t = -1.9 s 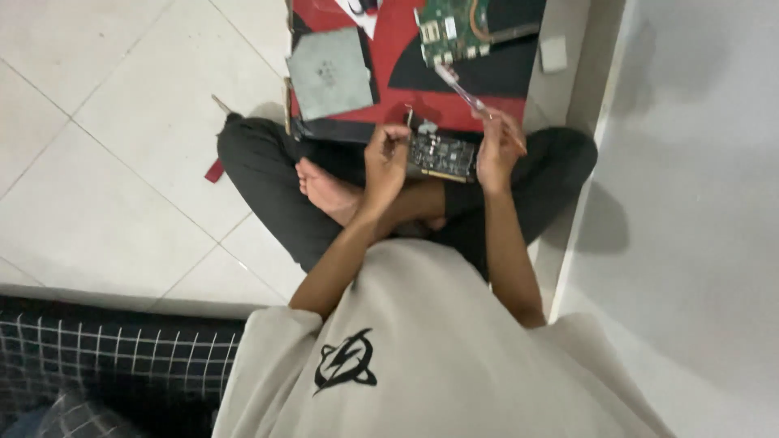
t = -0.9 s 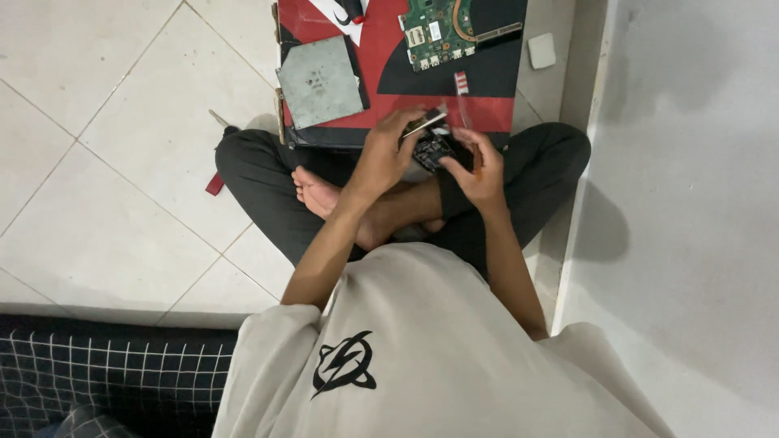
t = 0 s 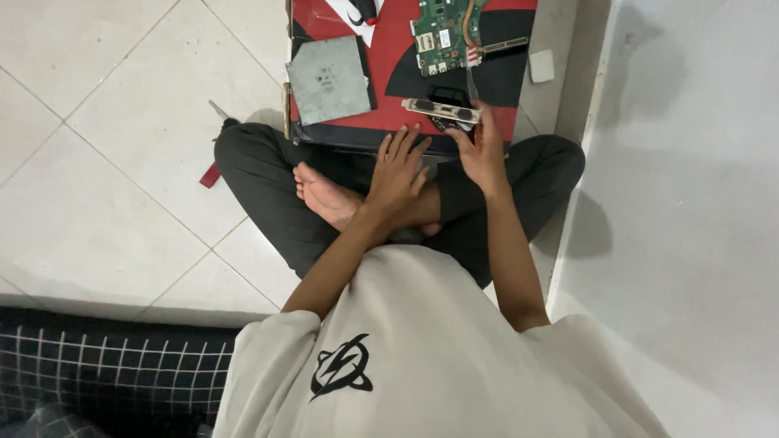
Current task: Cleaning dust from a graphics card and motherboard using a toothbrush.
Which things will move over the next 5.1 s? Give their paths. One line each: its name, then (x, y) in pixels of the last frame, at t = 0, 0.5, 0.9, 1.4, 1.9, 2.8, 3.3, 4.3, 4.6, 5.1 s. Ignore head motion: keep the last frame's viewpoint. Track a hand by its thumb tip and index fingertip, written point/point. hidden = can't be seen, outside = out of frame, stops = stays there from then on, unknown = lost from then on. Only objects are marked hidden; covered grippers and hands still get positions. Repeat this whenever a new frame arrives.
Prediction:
black graphics card: (447, 114) (487, 123) (502, 143) (519, 166) (507, 158) (521, 191) (509, 204) (407, 126) (453, 166) (480, 182)
clear toothbrush: (473, 90) (506, 96) (485, 123) (482, 127) (460, 132) (501, 122) (497, 130) (521, 206) (536, 199) (548, 185)
left hand: (426, 166)/(429, 138) (420, 166)/(433, 138) (454, 175)/(456, 150) (453, 188)/(455, 177) (459, 192)/(463, 187) (459, 237)/(456, 167) (455, 232)/(455, 172) (389, 142)/(405, 143) (419, 173)/(425, 187) (442, 185)/(449, 191)
right hand: (440, 130)/(463, 102) (477, 138)/(500, 110) (488, 160)/(500, 143) (510, 198)/(498, 134) (519, 182)/(479, 136) (488, 225)/(504, 151) (476, 240)/(503, 175) (575, 216)/(532, 199) (597, 173)/(583, 188) (596, 149)/(611, 169)

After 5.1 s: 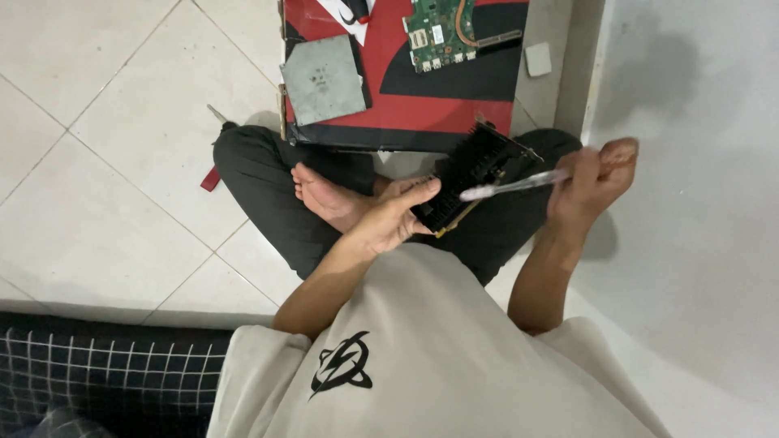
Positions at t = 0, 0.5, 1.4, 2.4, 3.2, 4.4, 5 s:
black graphics card: (475, 178) (462, 172) (448, 160) (441, 161) (431, 156) (473, 192) (461, 220)
clear toothbrush: (544, 179) (548, 171) (516, 190) (494, 186) (494, 177) hidden hidden
left hand: (437, 182)/(444, 188) (435, 186)/(445, 187) (455, 209)/(438, 170) (426, 202)/(425, 163) (410, 196)/(423, 175) (458, 242)/(469, 206) (464, 198)/(463, 178)
right hand: (591, 140)/(607, 160) (600, 141)/(607, 165) (563, 160)/(556, 182) (526, 164)/(528, 174) (537, 156)/(535, 162) (503, 172)/(460, 152) (483, 192)/(449, 174)

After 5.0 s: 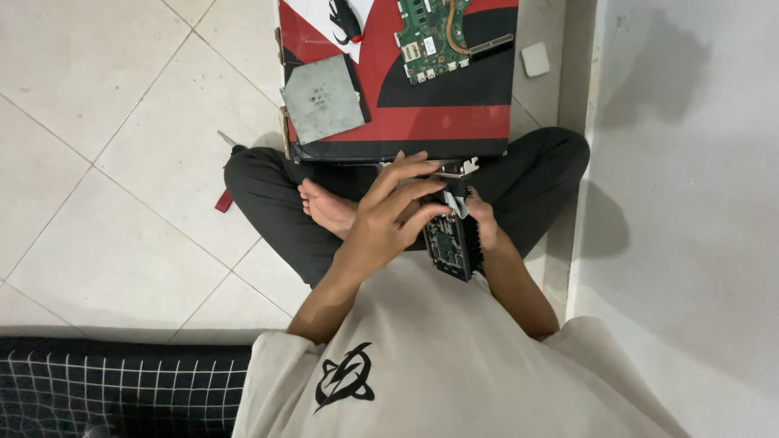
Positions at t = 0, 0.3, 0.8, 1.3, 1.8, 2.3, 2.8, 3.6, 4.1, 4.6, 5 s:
black graphics card: (452, 226) (453, 228) (459, 236) (467, 222) (469, 230) (463, 243) (457, 245) (458, 230) (462, 237) (449, 229) (448, 224)
left hand: (449, 205)/(444, 186) (445, 205)/(443, 185) (418, 216)/(414, 220) (431, 224)/(426, 208) (436, 232)/(418, 226) (441, 236)/(440, 224) (436, 238)/(433, 221) (432, 235)/(428, 217) (465, 245)/(465, 230) (432, 211)/(432, 198) (424, 209)/(423, 196)
right hand: (476, 196)/(442, 181) (471, 209)/(440, 195) (466, 208)/(444, 203) (478, 207)/(453, 180) (494, 231)/(462, 177) (479, 236)/(441, 208) (476, 253)/(439, 221) (470, 213)/(442, 193) (469, 205)/(437, 194) (460, 214)/(430, 194) (459, 217)/(442, 193)

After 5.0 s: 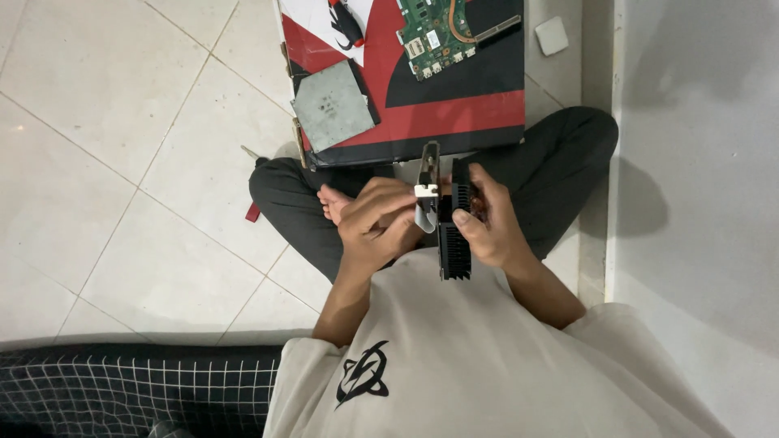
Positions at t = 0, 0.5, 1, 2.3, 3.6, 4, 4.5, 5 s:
black graphics card: (449, 221) (460, 235) (437, 179) (454, 138) (451, 126) (448, 124) stops
clear toothbrush: hidden hidden (442, 245) (516, 133) (521, 98) (529, 94) (512, 101) (517, 95)
left hand: (421, 210)/(418, 197) (435, 215)/(433, 200) (428, 168)/(409, 169) (466, 115)/(476, 100) (474, 114)/(482, 105) (472, 116)/(478, 107) (470, 118)/(474, 111) (469, 118)/(472, 109)
right hand: (461, 213)/(444, 189) (472, 215)/(454, 205) (457, 224)/(450, 152) (539, 96)/(530, 101) (556, 84)/(541, 86) (565, 80)/(549, 83) (546, 86)/(532, 90) (542, 77)/(533, 80)

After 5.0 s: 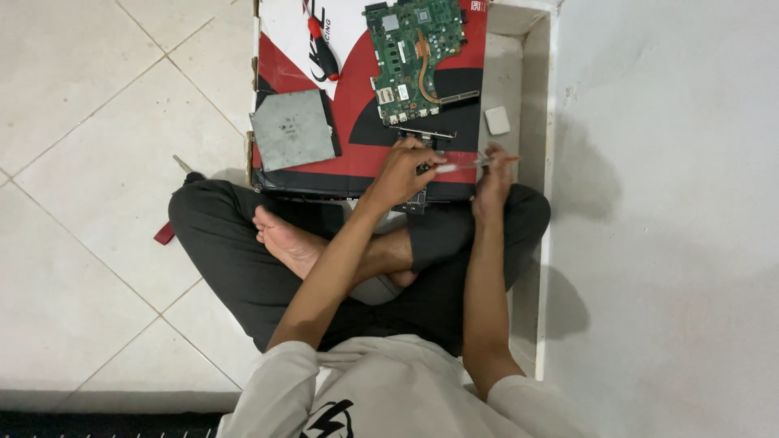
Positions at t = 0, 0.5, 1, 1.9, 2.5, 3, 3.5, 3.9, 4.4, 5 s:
left hand: (437, 172)/(440, 164) (435, 167)/(441, 159) (439, 163)/(447, 157) (444, 158)/(448, 154) stops
right hand: (498, 154)/(490, 156) (512, 153)/(501, 160) (507, 146)/(493, 149) (514, 145)/(499, 152) (493, 146)/(484, 151) (507, 143)/(498, 150) (503, 145)/(489, 150) (510, 148)/(504, 153) (502, 149)/(492, 153) (499, 145)/(491, 141)

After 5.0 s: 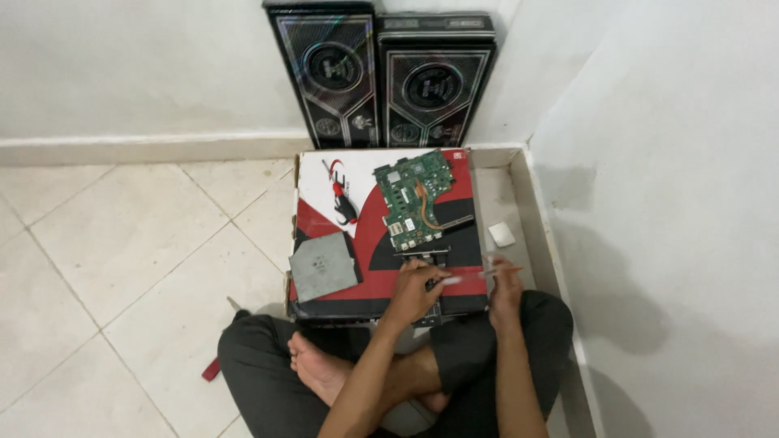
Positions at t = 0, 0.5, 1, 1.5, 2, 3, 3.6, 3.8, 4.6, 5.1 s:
right hand: (498, 264)/(491, 262) (505, 262)/(501, 260) (497, 261)/(494, 254) (501, 262)/(497, 250) (501, 260)/(498, 261) (507, 256)/(505, 248) (494, 256)/(490, 253) (492, 257)/(487, 252) (508, 258)/(506, 252) (502, 259)/(498, 256)

